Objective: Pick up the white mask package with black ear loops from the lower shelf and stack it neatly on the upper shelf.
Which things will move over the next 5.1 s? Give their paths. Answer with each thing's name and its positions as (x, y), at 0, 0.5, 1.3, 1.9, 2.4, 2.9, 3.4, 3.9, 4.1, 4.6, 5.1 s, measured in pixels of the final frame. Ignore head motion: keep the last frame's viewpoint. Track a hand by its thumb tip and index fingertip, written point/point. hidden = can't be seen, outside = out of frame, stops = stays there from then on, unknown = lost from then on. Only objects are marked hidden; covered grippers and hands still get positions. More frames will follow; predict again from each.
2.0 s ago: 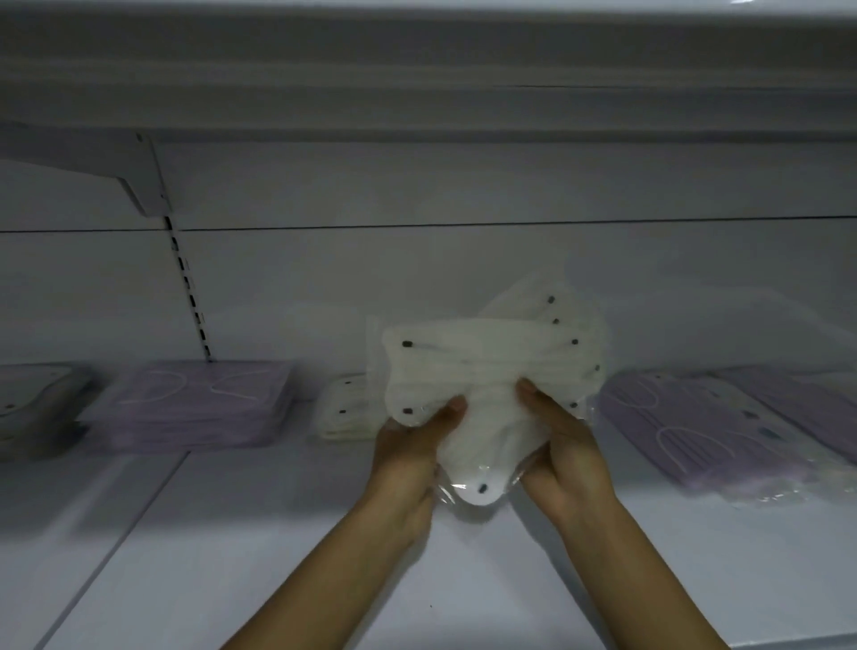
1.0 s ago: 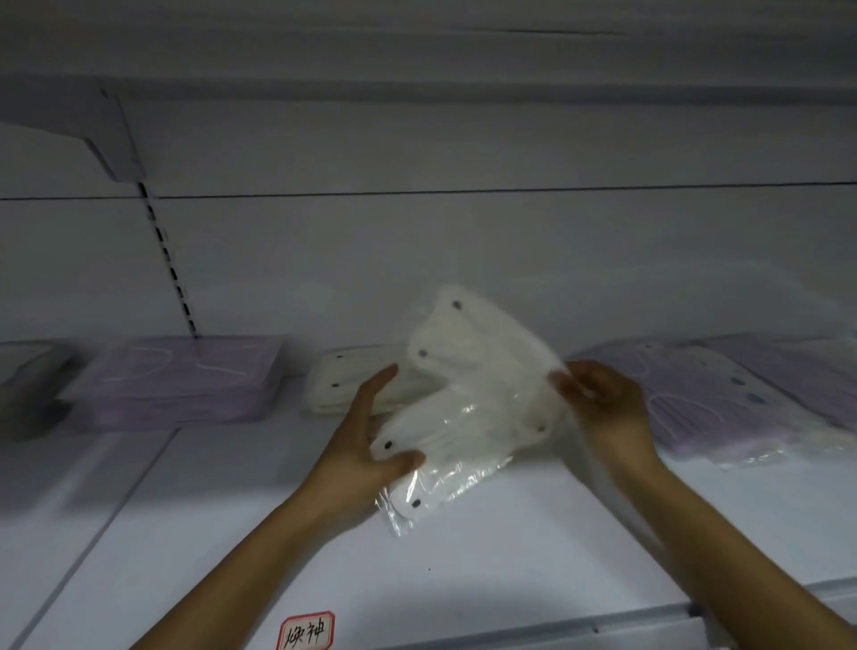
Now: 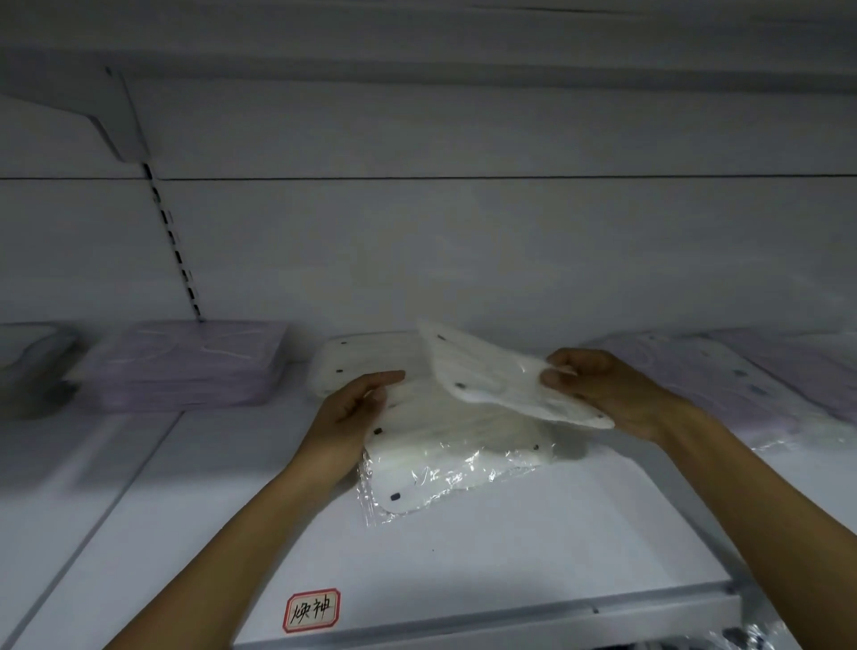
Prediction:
bunch of white mask packages: (469, 426) (471, 381) (469, 406) (403, 349) (404, 349) (388, 353) stops
bunch of purple mask packages: (676, 379) (676, 379) (676, 379) (676, 379) (676, 379) (676, 379) (676, 379) (676, 379) (679, 396) (669, 404) (679, 341)
left hand: (384, 396)/(407, 383) (415, 394)/(391, 314) (433, 423)/(403, 376) (385, 344)/(356, 312) (393, 363)/(388, 361) (447, 355)/(430, 319) (732, 364)/(688, 337) (716, 382)/(667, 362) (687, 358)/(695, 372) (630, 337)/(646, 347) (709, 337)/(667, 310)
right hand: (536, 377)/(549, 383) (511, 378)/(543, 325) (554, 334)/(524, 359) (451, 346)/(466, 351) (455, 338)/(455, 334) (503, 317)/(520, 291) (764, 317)/(751, 316) (717, 339)/(714, 336) (707, 327)/(697, 323) (658, 345)/(658, 350) (721, 309)/(701, 285)

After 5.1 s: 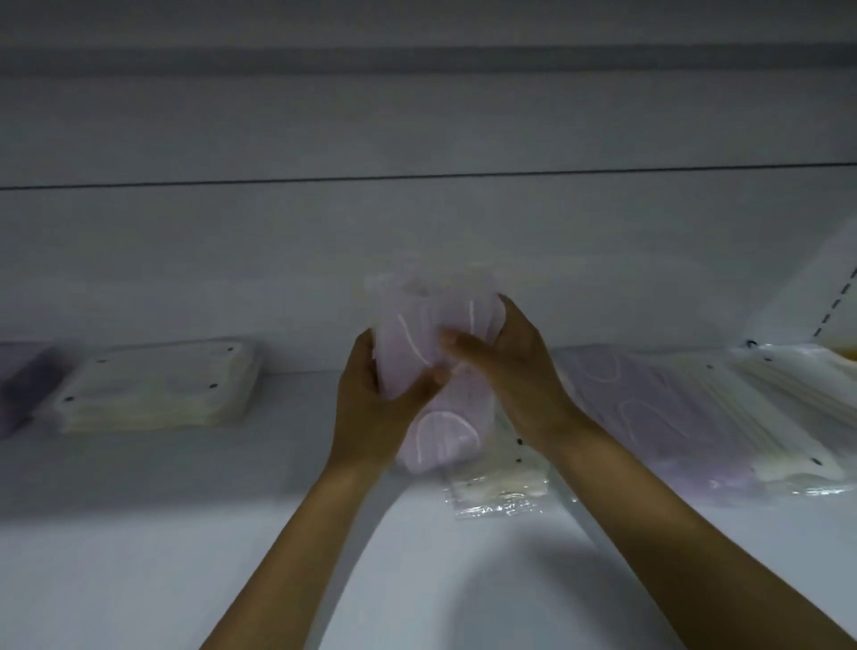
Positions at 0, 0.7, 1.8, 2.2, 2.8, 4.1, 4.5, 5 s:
bunch of purple mask packages: (439, 373) (448, 370) hidden hidden outside outside outside outside
left hand: (449, 371)/(405, 338) (474, 412)/(438, 378) unknown
right hand: (441, 341)/(450, 308) (442, 396)/(447, 398) unknown

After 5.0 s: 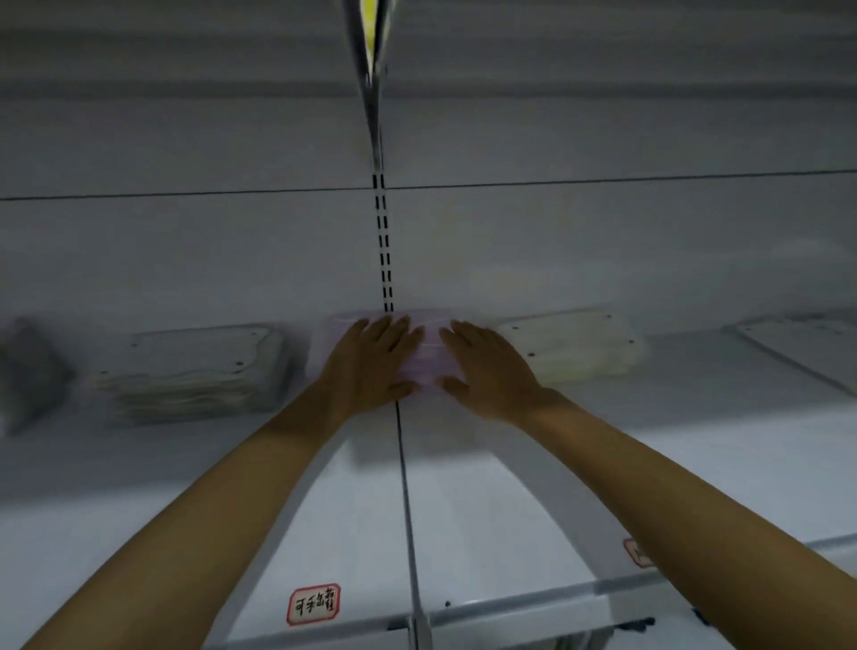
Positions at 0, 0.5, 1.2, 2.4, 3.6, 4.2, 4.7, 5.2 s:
bunch of purple mask packages: (422, 342) (369, 341) stops
left hand: (411, 393)/(400, 346) (488, 361)/(484, 313) outside outside outside outside outside outside
right hand: (437, 373)/(443, 321) (506, 354)/(512, 302) outside outside outside outside outside outside

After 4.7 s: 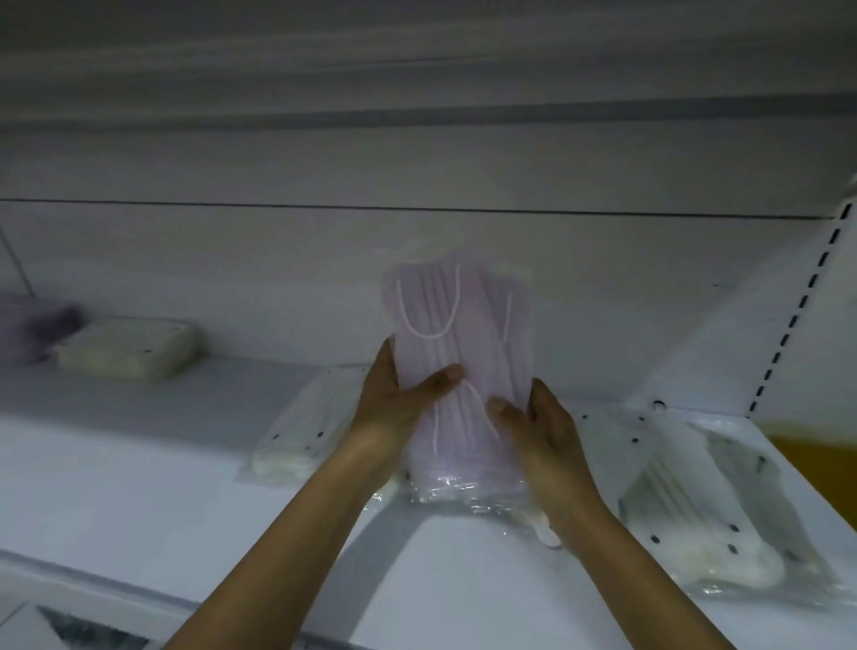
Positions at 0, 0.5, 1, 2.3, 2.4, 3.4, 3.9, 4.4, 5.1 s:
bunch of purple mask packages: (458, 378) (478, 439) (498, 421) outside outside outside outside (36, 308) (32, 313)
left hand: (471, 379)/(437, 343) (502, 443)/(467, 398) (508, 475)/(475, 436) outside outside outside outside outside outside
right hand: (489, 408)/(482, 392) (490, 414)/(501, 396) (491, 464)/(499, 435) outside outside outside outside (19, 306)/(11, 312) outside/(19, 296)

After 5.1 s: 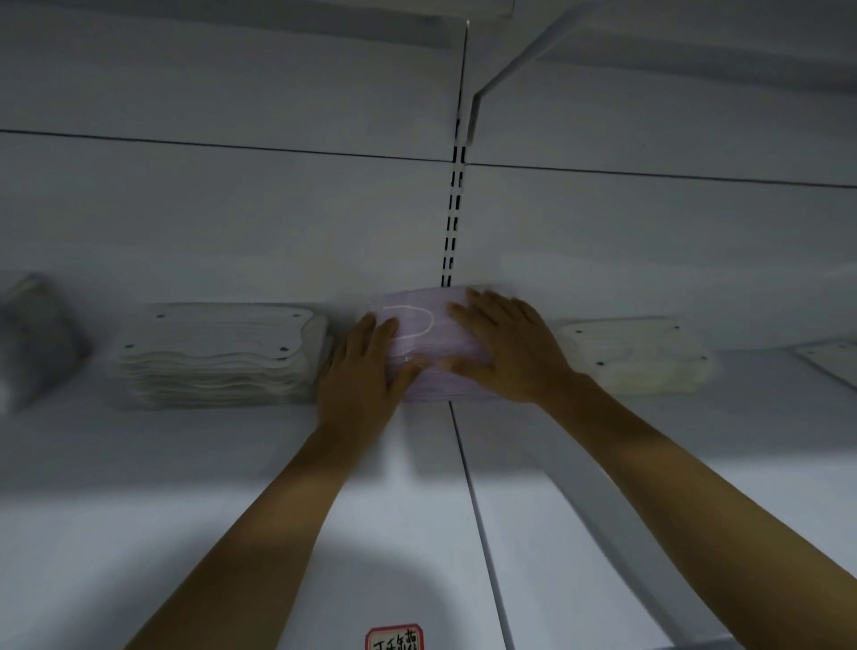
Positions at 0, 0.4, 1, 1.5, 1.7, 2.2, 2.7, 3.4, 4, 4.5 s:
bunch of purple mask packages: (435, 328) (424, 339) (422, 334) (458, 331) stops
bunch of white mask packages: (833, 362) (833, 362) (833, 362) (833, 362) (833, 362) (833, 362) (833, 362) outside (850, 327) (825, 341)
left hand: (426, 358)/(391, 323) (432, 374)/(391, 309) (421, 348)/(392, 323) (460, 348)/(428, 299) (553, 375)/(520, 332) outside outside outside outside outside
right hand: (442, 356)/(454, 307) (430, 376)/(446, 317) (436, 356)/(450, 319) (487, 352)/(500, 308) (594, 364)/(602, 320) outside outside outside outside outside

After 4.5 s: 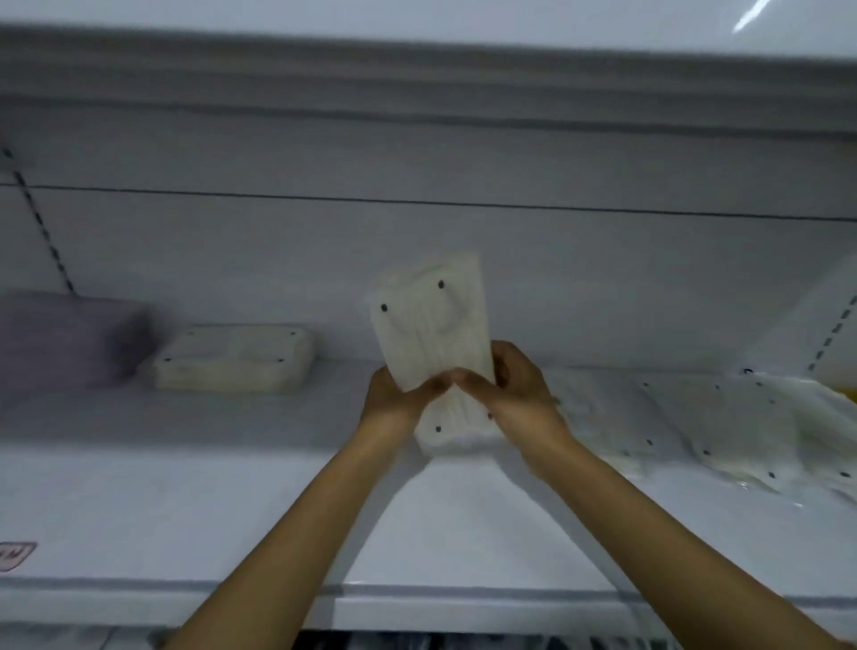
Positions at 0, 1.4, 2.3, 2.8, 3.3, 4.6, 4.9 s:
bunch of white mask packages: (439, 351) (256, 370) (280, 384) (295, 383) (278, 339) (246, 397) (243, 337)
left hand: (453, 374)/(433, 361) (215, 349)/(220, 354) (208, 351)/(231, 344) (220, 364)/(232, 351) (241, 346)/(219, 313) (167, 400)/(148, 369) (172, 331)/(152, 287)
right hand: (452, 368)/(467, 356) (349, 356)/(342, 368) (281, 372)/(290, 370) (316, 362)/(315, 366) (248, 333)/(290, 309) (266, 412)/(285, 381) (273, 329)/(296, 315)

